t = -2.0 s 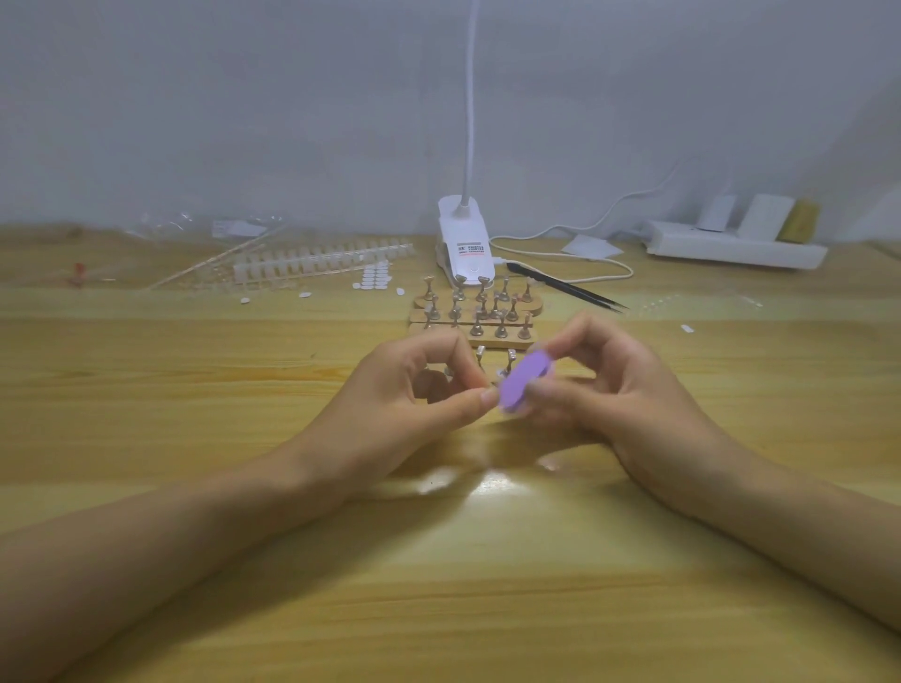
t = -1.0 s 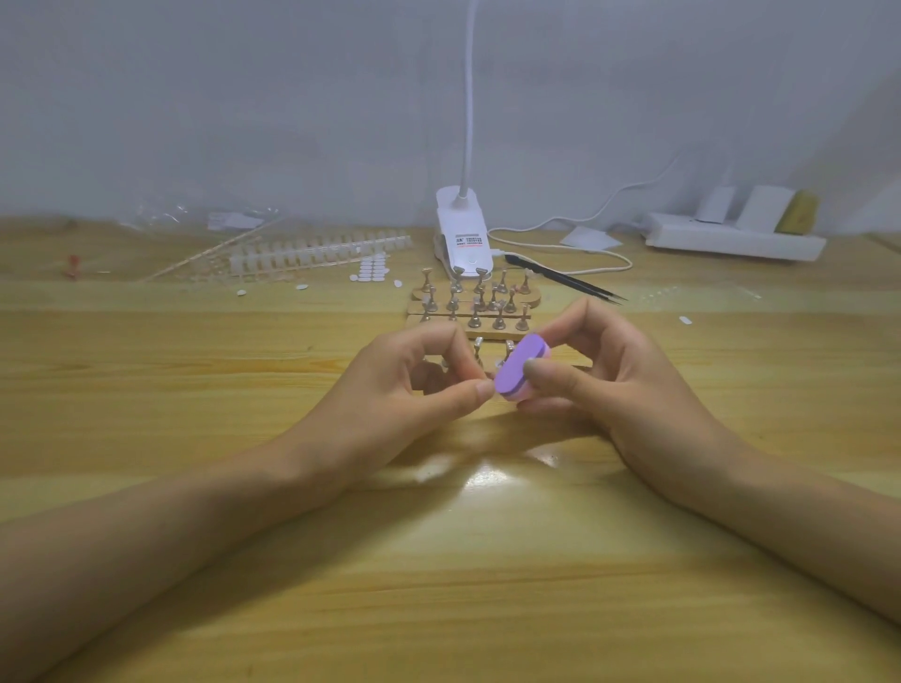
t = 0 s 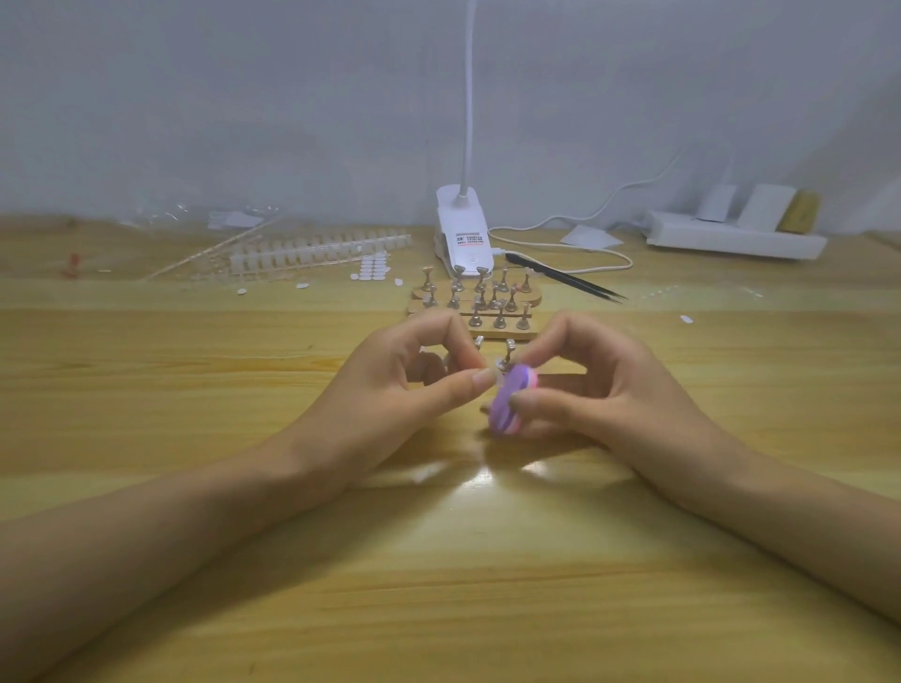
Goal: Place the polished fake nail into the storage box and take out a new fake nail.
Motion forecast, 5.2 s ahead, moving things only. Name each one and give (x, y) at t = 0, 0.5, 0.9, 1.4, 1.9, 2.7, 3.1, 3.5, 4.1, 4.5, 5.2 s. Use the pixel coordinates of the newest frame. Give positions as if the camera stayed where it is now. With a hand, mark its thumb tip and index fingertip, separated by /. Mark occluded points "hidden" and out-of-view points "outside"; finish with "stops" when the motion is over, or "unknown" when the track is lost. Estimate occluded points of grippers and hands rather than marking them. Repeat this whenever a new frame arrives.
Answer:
purple oval buffing sponge: (512, 399) (510, 396) (525, 371) (512, 400) (516, 382) (594, 390) stops
clear fake nail: (497, 372) (499, 376) (498, 378) (498, 378) (493, 376) (523, 458) (524, 463) (519, 425) (496, 341) (480, 280) (478, 336)
left hand: (501, 373)/(471, 378) (503, 378)/(472, 383) (496, 380)/(470, 385) (504, 380)/(472, 385) (500, 379)/(474, 384) (517, 429)/(520, 422) (533, 464)/(521, 439) (526, 422)/(527, 372) (512, 334)/(492, 205) (487, 247)/(472, 172) (494, 354)/(484, 293)
right hand: (512, 384)/(538, 361) (520, 388)/(536, 360) (525, 370)/(546, 350) (518, 384)/(540, 357) (526, 384)/(539, 359) (577, 371)/(573, 371) (557, 441)/(561, 408) (516, 447)/(505, 417) (484, 376)/(507, 341) (473, 299)/(493, 282) (468, 354)/(483, 330)

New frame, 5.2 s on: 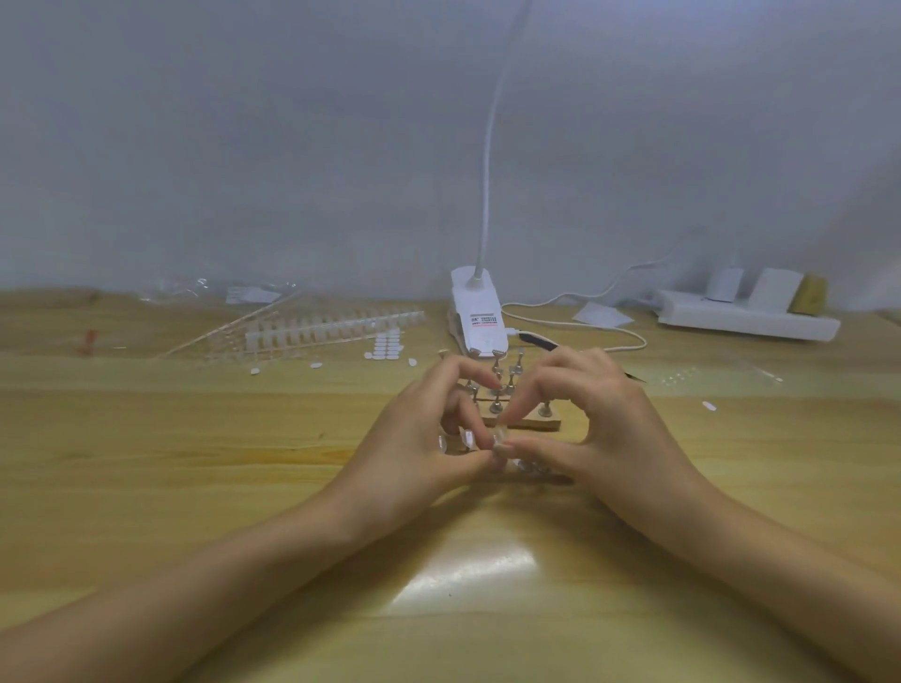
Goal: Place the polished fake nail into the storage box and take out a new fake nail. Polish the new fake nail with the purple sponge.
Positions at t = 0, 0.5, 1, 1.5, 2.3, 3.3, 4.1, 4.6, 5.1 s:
clear fake nail: hidden hidden hidden hidden hidden hidden hidden (514, 505) (493, 440)
short strip of clear fake nails: hidden hidden hidden hidden (630, 430) (540, 492) (533, 525) (529, 550) (505, 553)
left hand: (515, 450)/(504, 385) (515, 452)/(505, 380) (513, 455)/(505, 378) (508, 456)/(504, 380) (519, 432)/(503, 348) (539, 480)/(531, 473) (527, 506)/(506, 500) (530, 516)/(515, 482) (506, 448)/(481, 439)
right hand: (489, 452)/(505, 430) (480, 457)/(492, 439) (506, 410)/(504, 413) (475, 434)/(517, 434) (636, 441)/(631, 397) (535, 482)/(554, 451) (531, 454)/(554, 454) (504, 506)/(521, 514) (590, 461)/(587, 435)

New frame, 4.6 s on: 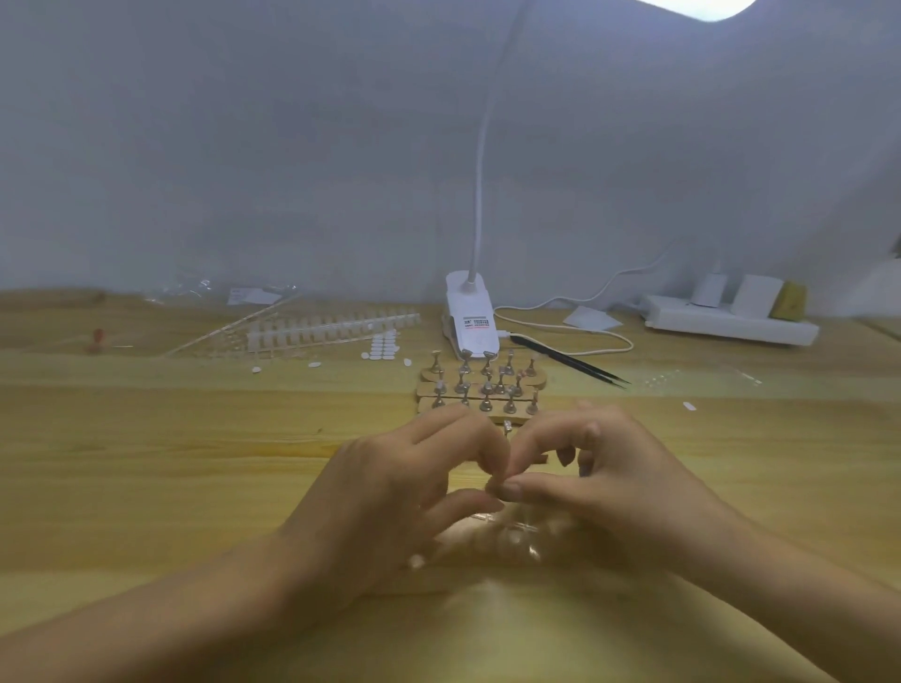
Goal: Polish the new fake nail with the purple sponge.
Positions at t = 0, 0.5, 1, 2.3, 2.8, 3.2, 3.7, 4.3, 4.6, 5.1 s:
purple oval buffing sponge: (603, 497) (603, 497) (574, 481) (506, 455) (500, 469) (521, 436) (517, 446) (495, 483) (514, 448) (505, 466)
clear fake nail: (497, 493) (478, 433) (489, 450) (482, 441) (485, 448) (495, 458) stops
short strip of clear fake nails: (507, 531) (484, 531) stops
left hand: (511, 503)/(498, 472) (490, 440)/(467, 432) (490, 451)/(468, 464) (489, 442)/(475, 448) (494, 445)/(477, 452) (493, 456)/(479, 463) stops
right hand: (489, 496)/(502, 501) (569, 454)/(568, 431) (547, 481)/(559, 444) (489, 485)/(513, 425) (490, 487)/(510, 439) (507, 455)/(527, 429) (492, 473)/(516, 437) (481, 492)/(507, 453) (494, 474)/(517, 437) (491, 484)/(513, 449)

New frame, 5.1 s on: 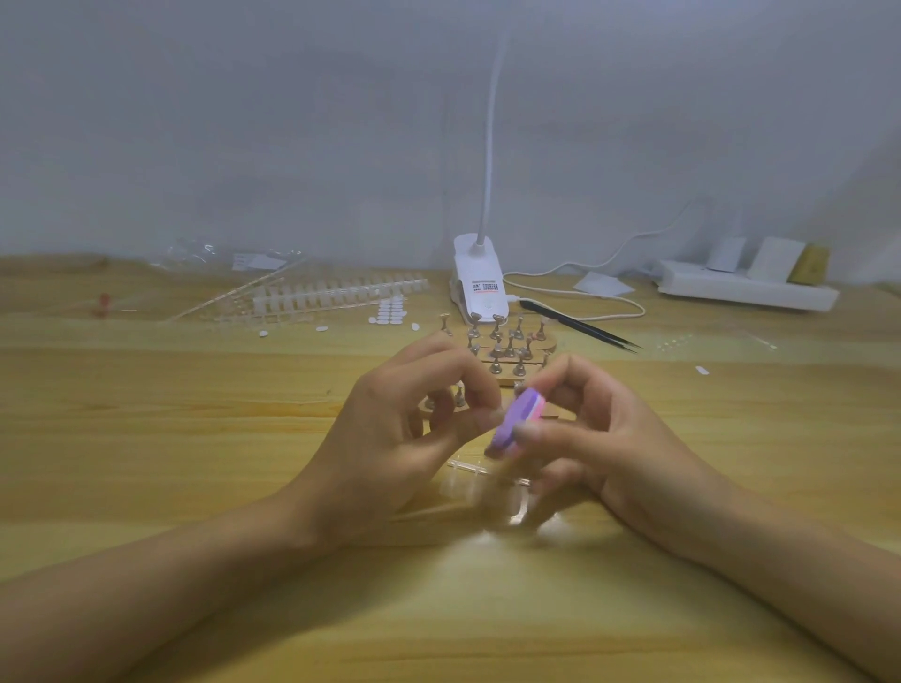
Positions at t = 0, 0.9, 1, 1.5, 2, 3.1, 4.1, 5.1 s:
purple oval buffing sponge: (517, 421) (527, 404) (501, 445) (514, 414) (529, 395) (520, 405) (504, 441) (515, 415)
right hand: (502, 439)/(524, 406) (509, 429)/(536, 399) (493, 452)/(520, 413) (500, 433)/(521, 396) (513, 421)/(529, 392) (517, 431)/(532, 392) (500, 455)/(522, 407) (517, 438)/(532, 398)

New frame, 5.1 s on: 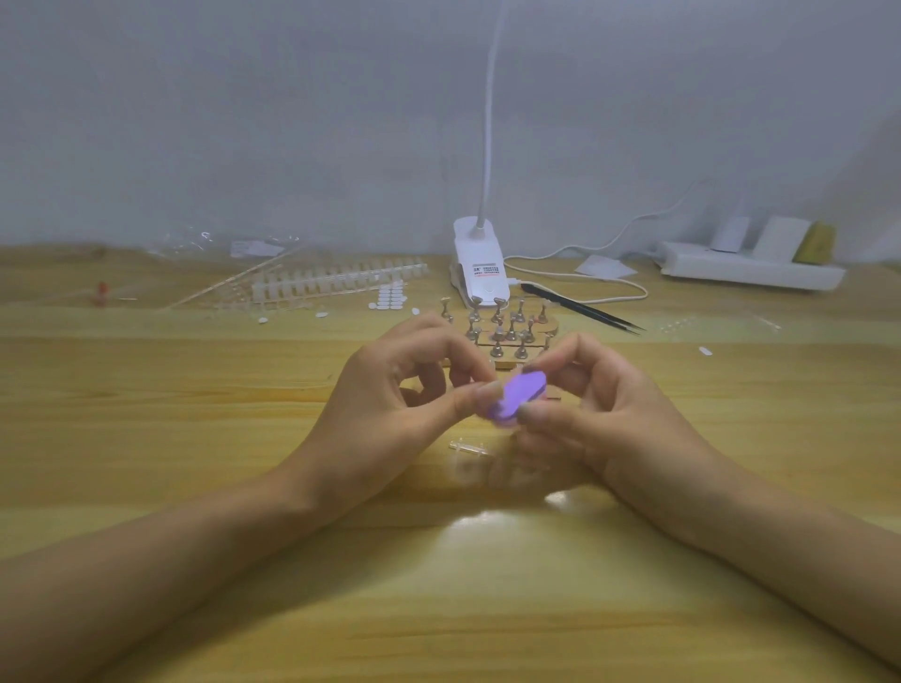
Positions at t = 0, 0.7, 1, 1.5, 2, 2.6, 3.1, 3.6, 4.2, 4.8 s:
purple oval buffing sponge: (518, 396) (528, 380) (542, 365) (532, 381) (520, 402) (514, 418) (585, 370) (600, 379) stops
clear fake nail: (501, 386) (502, 387) (507, 392) (502, 389) (502, 389) (504, 400) (486, 374) (506, 398) (552, 315) (515, 370)
left hand: (509, 395)/(498, 401) (507, 395)/(498, 399) (509, 395)/(496, 402) (505, 395)/(493, 400) (512, 399)/(492, 402) (514, 403)/(499, 406) (495, 380)/(485, 389) (522, 410)/(510, 411) (529, 393)/(533, 308) (556, 377)/(539, 292)
right hand: (520, 418)/(535, 379) (530, 403)/(541, 365) (543, 393)/(551, 356) (529, 399)/(537, 362) (517, 413)/(527, 373) (514, 426)/(525, 388) (575, 377)/(593, 352) (518, 427)/(510, 389) (547, 325)/(552, 304) (514, 382)/(517, 368)

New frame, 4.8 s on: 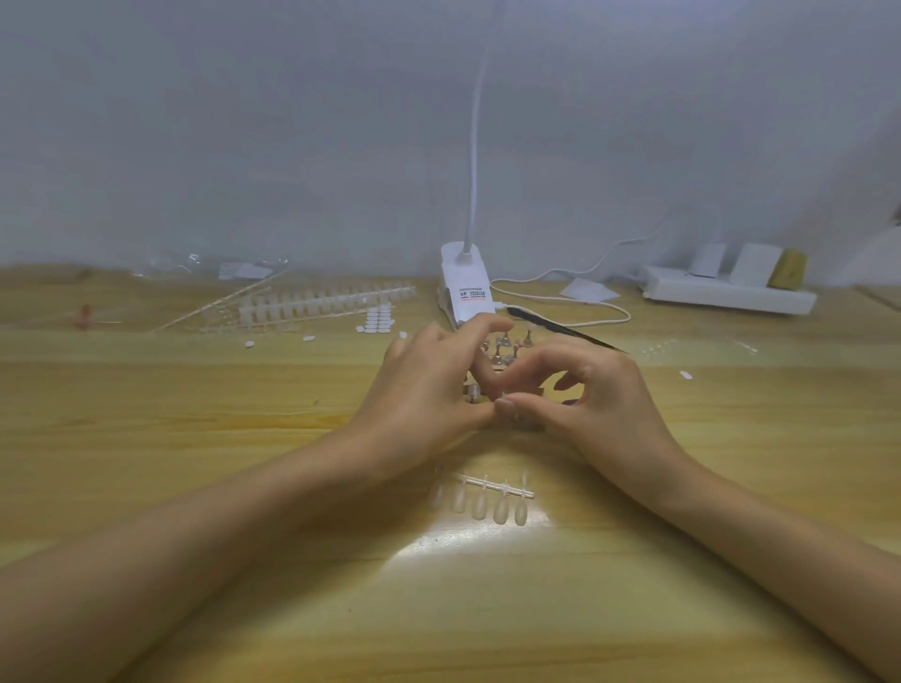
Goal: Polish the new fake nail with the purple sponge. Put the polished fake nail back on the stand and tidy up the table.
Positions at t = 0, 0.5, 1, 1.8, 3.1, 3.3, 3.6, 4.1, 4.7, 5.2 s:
clear fake nail: (500, 396) (500, 396) (500, 394) (497, 397) (500, 397) (509, 371) (572, 388) hidden hidden hidden
left hand: (539, 403)/(524, 318) (518, 402)/(510, 310) (517, 405)/(509, 311) (522, 401)/(516, 319) (510, 400)/(511, 320) (518, 405)/(515, 320) (515, 406)/(526, 317) (306, 335)/(325, 313) (352, 349)/(356, 335) (336, 335)/(343, 329)
right hand: (499, 408)/(501, 394) (497, 405)/(501, 396) (501, 399)/(500, 391) (489, 405)/(504, 393) (493, 401)/(502, 394) (504, 379)/(513, 371) (574, 392)/(569, 385) (595, 391)/(578, 388) (431, 307)/(415, 311) (377, 328)/(364, 331)

